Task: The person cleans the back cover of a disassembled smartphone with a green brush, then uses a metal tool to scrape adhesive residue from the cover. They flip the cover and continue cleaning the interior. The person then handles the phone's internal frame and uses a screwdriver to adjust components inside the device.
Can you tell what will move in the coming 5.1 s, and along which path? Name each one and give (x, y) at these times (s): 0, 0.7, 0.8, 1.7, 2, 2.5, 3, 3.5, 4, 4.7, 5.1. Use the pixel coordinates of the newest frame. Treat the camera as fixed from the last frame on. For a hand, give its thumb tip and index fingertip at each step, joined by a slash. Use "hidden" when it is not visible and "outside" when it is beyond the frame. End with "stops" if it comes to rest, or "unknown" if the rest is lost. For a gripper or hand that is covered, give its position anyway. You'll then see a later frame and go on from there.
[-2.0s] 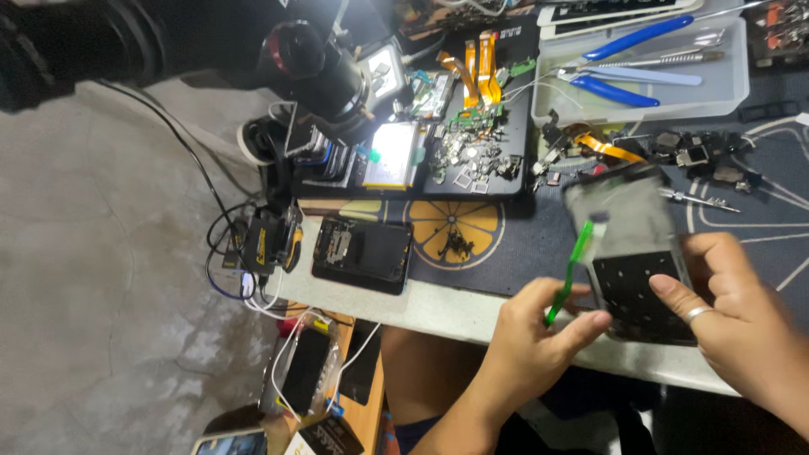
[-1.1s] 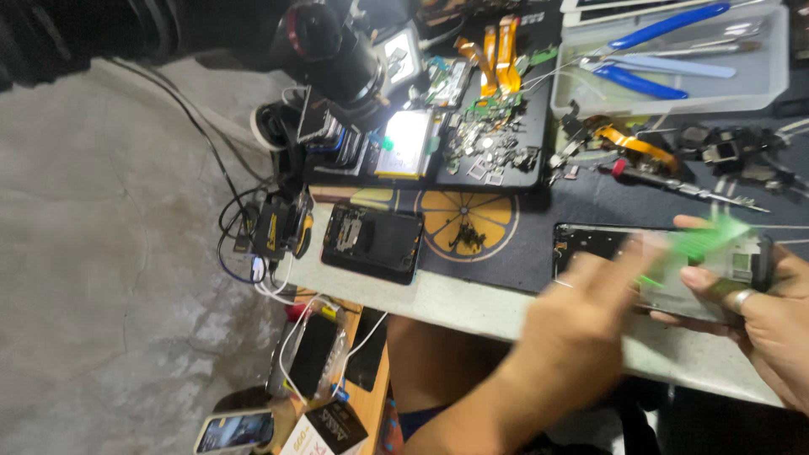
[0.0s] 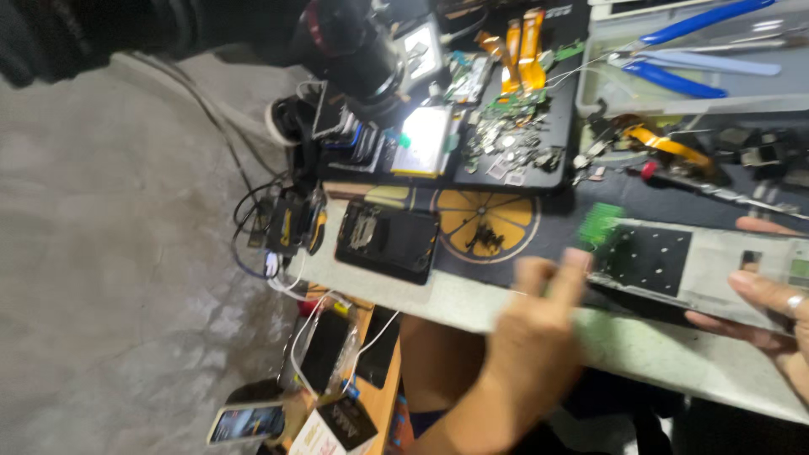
grey and black phone back cover: (698, 269) (706, 268) (702, 266) (702, 264) (708, 264) (718, 270) (721, 276) (723, 277) (723, 288) (713, 300) (708, 292)
green toothbrush: (578, 262) (589, 272) (588, 286) (603, 311) (573, 291) (633, 193) (647, 191) (588, 197) (633, 211) (610, 201) (669, 183)
left hand: (565, 307)/(585, 248) (560, 320)/(581, 272) (556, 327)/(577, 280) (562, 356)/(584, 307) (539, 327)/(558, 282) (616, 228)/(598, 224) (611, 221)/(593, 221) (587, 217)/(567, 211) (610, 227)/(620, 201) (615, 216)/(599, 196) (632, 198)/(643, 177)
right hand: (739, 282)/(740, 235) (743, 276)/(749, 229) (742, 275)/(750, 232) (736, 278)/(752, 222) (741, 272)/(756, 219) (758, 282)/(765, 233) (760, 290)/(781, 244) (772, 289)/(786, 242) (758, 299)/(759, 268) (749, 315)/(736, 292) (748, 306)/(724, 265)

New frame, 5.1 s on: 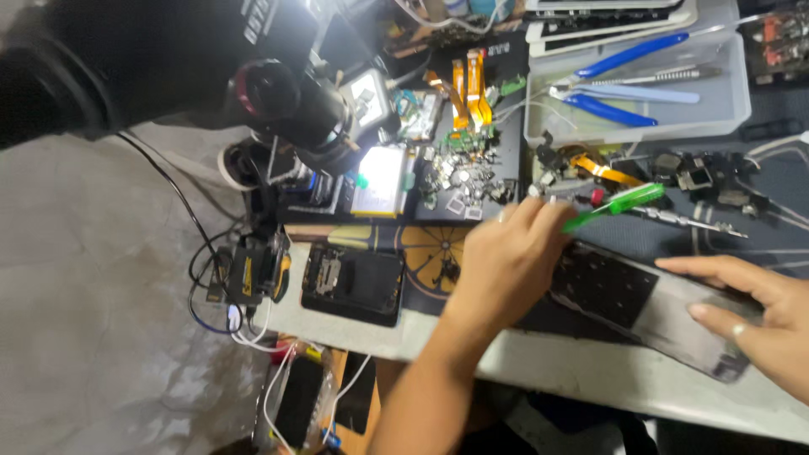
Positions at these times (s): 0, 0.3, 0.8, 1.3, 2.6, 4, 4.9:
grey and black phone back cover: (651, 307) (641, 305) (646, 307) (638, 301) (622, 296) (619, 311) (617, 311)
green toothbrush: (597, 212) (634, 84) (641, 96) stops
silver metal scraping knife: (655, 80) (655, 80) (655, 80) (655, 80) hidden (509, 336) (515, 331)
left hand: (567, 228)/(573, 207) (623, 103)/(639, 72) (647, 178)/(659, 172) (565, 46)/(575, 44) (565, 131)/(529, 89) (544, 292)/(531, 289) (543, 290)/(535, 289)
right hand: (691, 311)/(665, 273) (671, 296)/(669, 267) (676, 291)/(670, 265) (666, 287)/(654, 264) (622, 350)/(617, 255) (605, 356)/(612, 274) (602, 361)/(610, 276)

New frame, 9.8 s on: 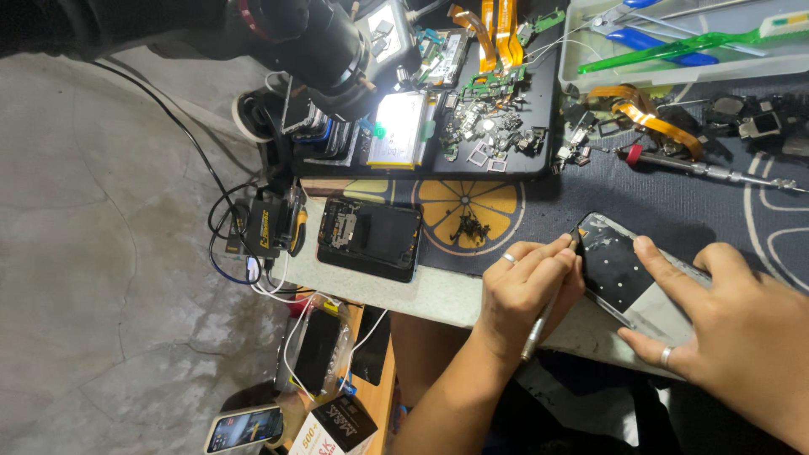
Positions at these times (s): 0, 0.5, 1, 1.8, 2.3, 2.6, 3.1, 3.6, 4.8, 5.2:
silver metal scraping knife: (546, 308) (548, 299) (552, 297) (547, 286) (528, 254) (530, 254) (530, 256) (527, 257) (526, 257) (515, 284)
left hand: (576, 255)/(570, 251) (579, 254)/(576, 245) (582, 256)/(578, 245) (585, 252)/(580, 243) (574, 227)/(563, 230) (580, 228)/(566, 233) (577, 227)/(565, 232) (573, 225)/(564, 231) (575, 228)/(564, 235) (561, 248)/(551, 252)

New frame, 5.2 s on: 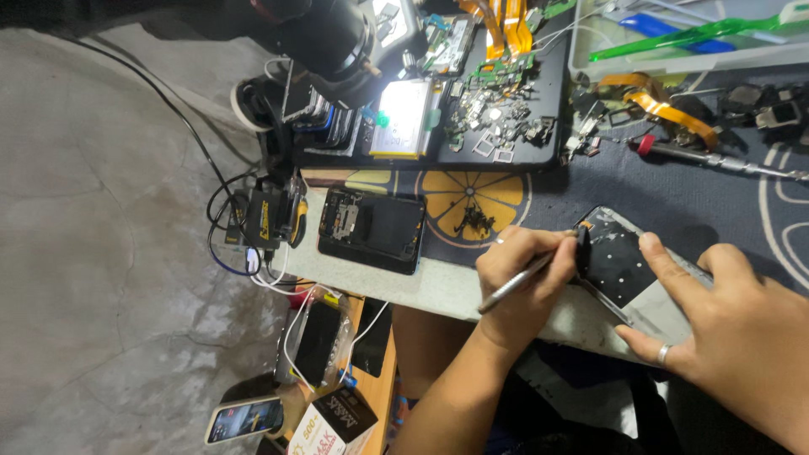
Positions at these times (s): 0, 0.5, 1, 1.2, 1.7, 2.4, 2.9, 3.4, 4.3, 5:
silver metal scraping knife: (523, 276) (524, 265) (540, 258) (533, 262) (539, 256) (554, 263) (572, 278) (569, 276) (568, 276) (559, 274)
left hand: (571, 240)/(561, 244) (573, 227)/(563, 234) (584, 220)/(573, 231) (584, 217)/(576, 226) (589, 220)/(581, 227) (604, 229)/(590, 225) (608, 241)/(601, 238) (607, 237)/(597, 235) (604, 237)/(594, 234) (599, 239)/(592, 236)

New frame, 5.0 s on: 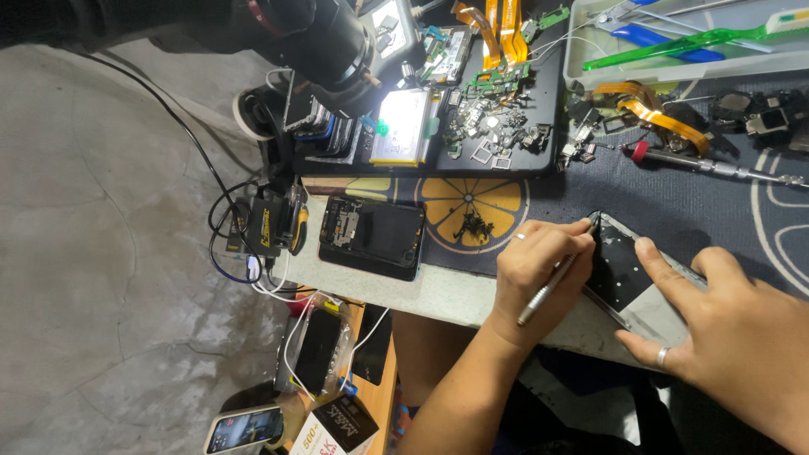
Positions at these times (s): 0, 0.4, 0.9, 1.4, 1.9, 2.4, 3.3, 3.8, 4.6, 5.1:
silver metal scraping knife: (552, 281) (552, 283) (550, 280) (546, 274) (544, 272) (545, 277) (532, 273) (486, 285) (471, 273) (485, 285)
left hand: (591, 246)/(584, 243) (589, 249)/(581, 244) (590, 244)/(580, 244) (588, 247)/(577, 241) (586, 245)/(576, 241) (584, 245)/(573, 243) (586, 252)/(576, 244) (521, 252)/(517, 247) (522, 255)/(520, 245) (530, 260)/(522, 251)
right hand: (627, 342)/(646, 248) (624, 341)/(642, 248) (624, 345)/(645, 250) (624, 343)/(645, 250) (625, 339)/(648, 245) (624, 343)/(642, 244) (625, 341)/(643, 244) (623, 341)/(645, 251) (607, 340)/(644, 249) (608, 340)/(645, 250)

